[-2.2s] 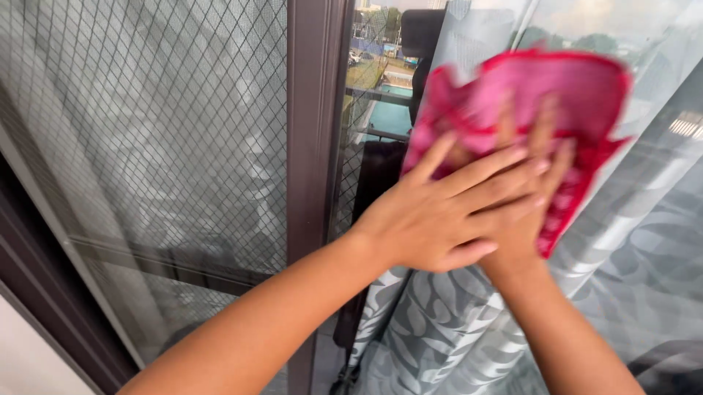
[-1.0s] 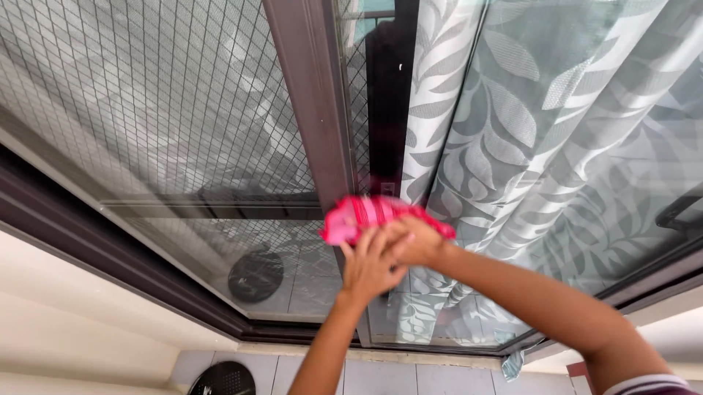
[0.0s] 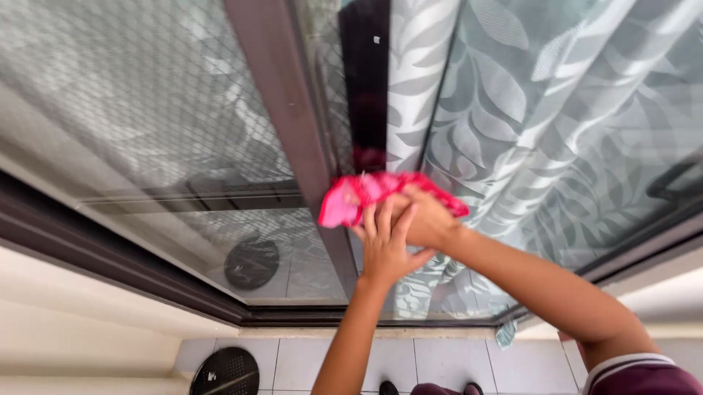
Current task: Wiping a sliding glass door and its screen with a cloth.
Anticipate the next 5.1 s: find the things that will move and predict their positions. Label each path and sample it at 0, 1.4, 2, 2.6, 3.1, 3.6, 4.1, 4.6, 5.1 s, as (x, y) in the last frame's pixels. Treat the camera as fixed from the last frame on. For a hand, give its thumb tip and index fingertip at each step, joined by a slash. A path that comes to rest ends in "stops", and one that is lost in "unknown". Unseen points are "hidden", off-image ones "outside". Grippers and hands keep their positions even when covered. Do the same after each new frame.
pink striped cleaning cloth: (387, 199) (689, 136) (634, 177) (580, 178) (397, 202) (416, 194) (629, 188) outside outside
left hand: (432, 252)/(410, 210) outside (672, 218)/(695, 196) (591, 204)/(620, 181) (428, 217)/(426, 196) (463, 209)/(450, 194) (662, 222)/(682, 195) outside outside
right hand: (391, 236)/(377, 224) (623, 180)/(652, 153) (557, 241)/(571, 217) (552, 241)/(548, 208) (366, 208)/(386, 189) (416, 209)/(407, 191) (633, 220)/(648, 188) (701, 238)/outside (629, 235)/(659, 216)

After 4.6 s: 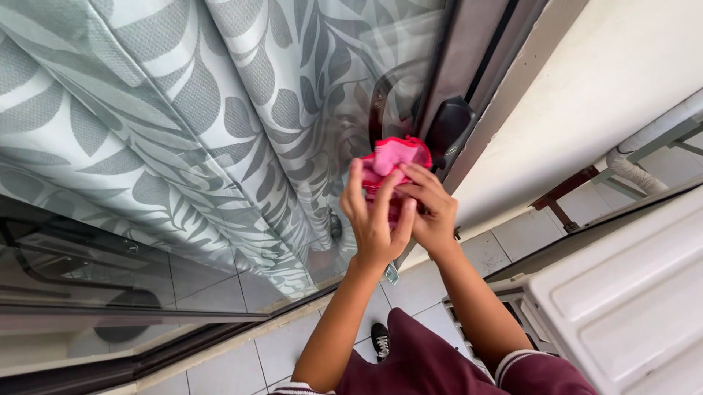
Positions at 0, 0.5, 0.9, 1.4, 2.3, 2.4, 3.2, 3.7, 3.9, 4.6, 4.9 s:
pink striped cleaning cloth: (395, 167) (399, 167) (387, 191) (432, 144) (395, 137) (384, 142) (116, 251) (156, 296) (58, 287) (153, 292) (168, 290)
left hand: (418, 204)/(400, 172) (397, 213)/(383, 185) (373, 219)/(367, 202) (409, 184)/(400, 151) (368, 176)/(363, 149) (349, 188)/(347, 164) (105, 300)/(82, 291) (157, 319)/(142, 313) (66, 325)/(33, 318) (155, 321)/(116, 311) (166, 322)/(133, 309)
right hand: (399, 198)/(399, 186) (373, 202)/(384, 179) (359, 220)/(369, 194) (400, 168)/(403, 137) (365, 163)/(370, 125) (345, 165)/(352, 131) (102, 277)/(59, 263) (159, 315)/(128, 313) (75, 316)/(28, 316) (160, 309)/(135, 303) (189, 304)/(154, 306)

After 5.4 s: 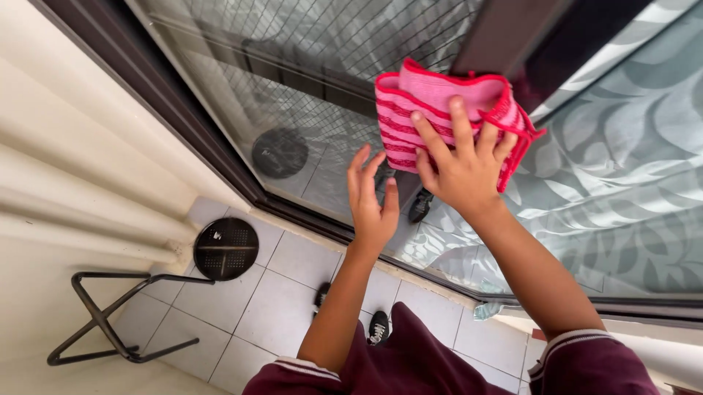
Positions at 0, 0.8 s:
pink striped cleaning cloth: (453, 123) (318, 98)
left hand: (388, 180)/(380, 155) (238, 100)/(236, 81)
right hand: (423, 151)/(419, 121) (304, 104)/(293, 79)

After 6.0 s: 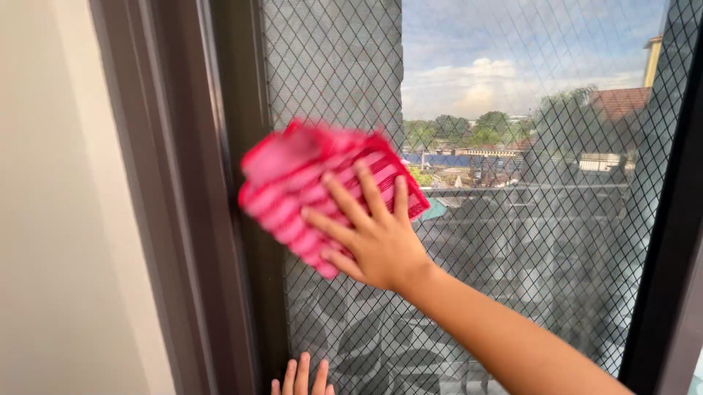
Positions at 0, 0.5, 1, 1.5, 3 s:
pink striped cleaning cloth: (327, 195) (360, 137) (244, 264) (249, 199) outside
left hand: (334, 387)/(323, 361) (271, 394)/(251, 374) outside outside/(255, 394) outside
right hand: (332, 227)/(328, 179) (313, 191)/(328, 141) (215, 325)/(201, 291) (220, 244)/(210, 217) outside

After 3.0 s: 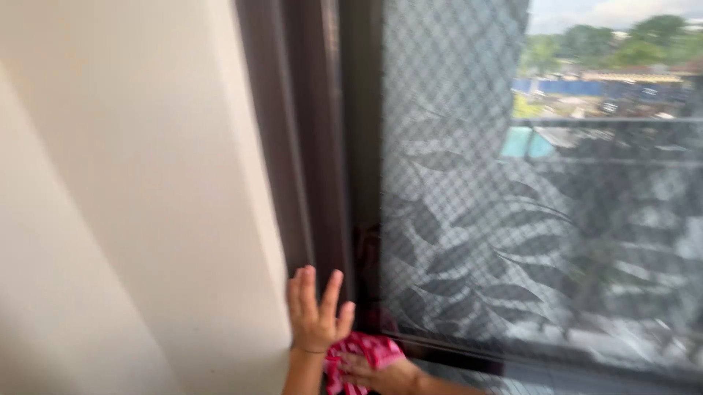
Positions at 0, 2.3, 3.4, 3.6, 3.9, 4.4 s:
pink striped cleaning cloth: (360, 360) (618, 321) (437, 390) outside (450, 335) (545, 357)
left hand: (350, 306)/(334, 276) (362, 302)/(354, 279) (370, 311)/(369, 287) (364, 317)/(365, 291) stops
right hand: (364, 376)/(340, 366) (577, 333)/(592, 303) outside/(427, 385) outside (418, 360)/(415, 333) (493, 375)/(495, 346)

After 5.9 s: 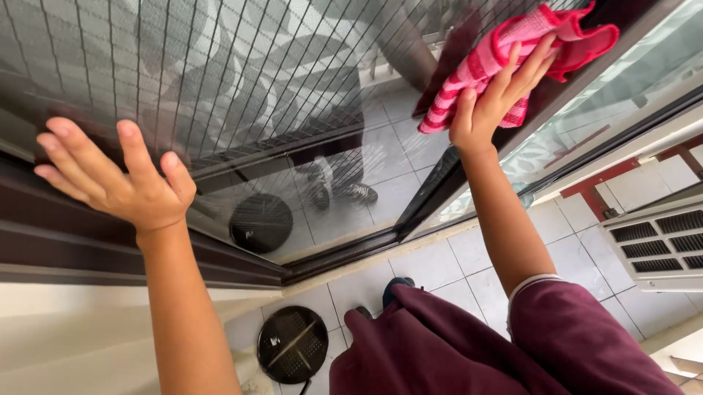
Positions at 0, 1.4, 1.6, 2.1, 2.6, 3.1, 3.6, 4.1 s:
pink striped cleaning cloth: (511, 66) (361, 152) (402, 79) (371, 119) (277, 209) (211, 227) (430, 115) (438, 145)
left hand: (165, 157)/(124, 120) (145, 177)/(103, 141) (137, 176)/(98, 142) (27, 191)/outside outside outside outside (321, 179)/(304, 146)
right hand: (462, 92)/(507, 56) (347, 166)/(343, 139) (356, 130)/(352, 83) (340, 150)/(336, 107) (271, 232)/(234, 215) (219, 254)/(171, 245) (391, 153)/(382, 124) (422, 171)/(405, 156)

